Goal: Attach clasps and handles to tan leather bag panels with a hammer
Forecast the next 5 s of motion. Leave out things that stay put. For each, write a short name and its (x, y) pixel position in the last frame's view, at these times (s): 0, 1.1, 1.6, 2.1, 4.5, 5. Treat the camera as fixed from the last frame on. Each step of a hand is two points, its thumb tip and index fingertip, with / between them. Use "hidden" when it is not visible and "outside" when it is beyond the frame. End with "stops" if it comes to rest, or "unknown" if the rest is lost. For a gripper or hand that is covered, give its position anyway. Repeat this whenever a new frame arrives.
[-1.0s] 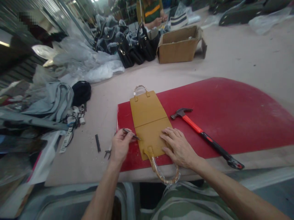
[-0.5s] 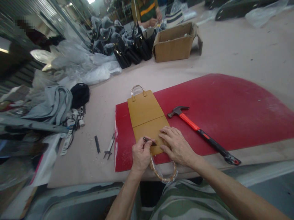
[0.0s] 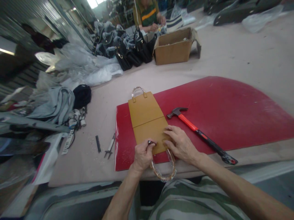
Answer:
tan leather bag panel with handles: (148, 122) (148, 122) (148, 122) (148, 122) outside outside
claw hammer with red and black handle: (198, 131) (182, 147) (191, 143) (192, 126) hidden hidden
left hand: (153, 143)/(156, 143) (154, 144)/(157, 145) (154, 144)/(157, 144) (155, 143)/(157, 143) outside outside
right hand: (168, 139)/(165, 132) (190, 154)/(195, 158) (193, 153)/(195, 160) (190, 126)/(190, 128) unknown

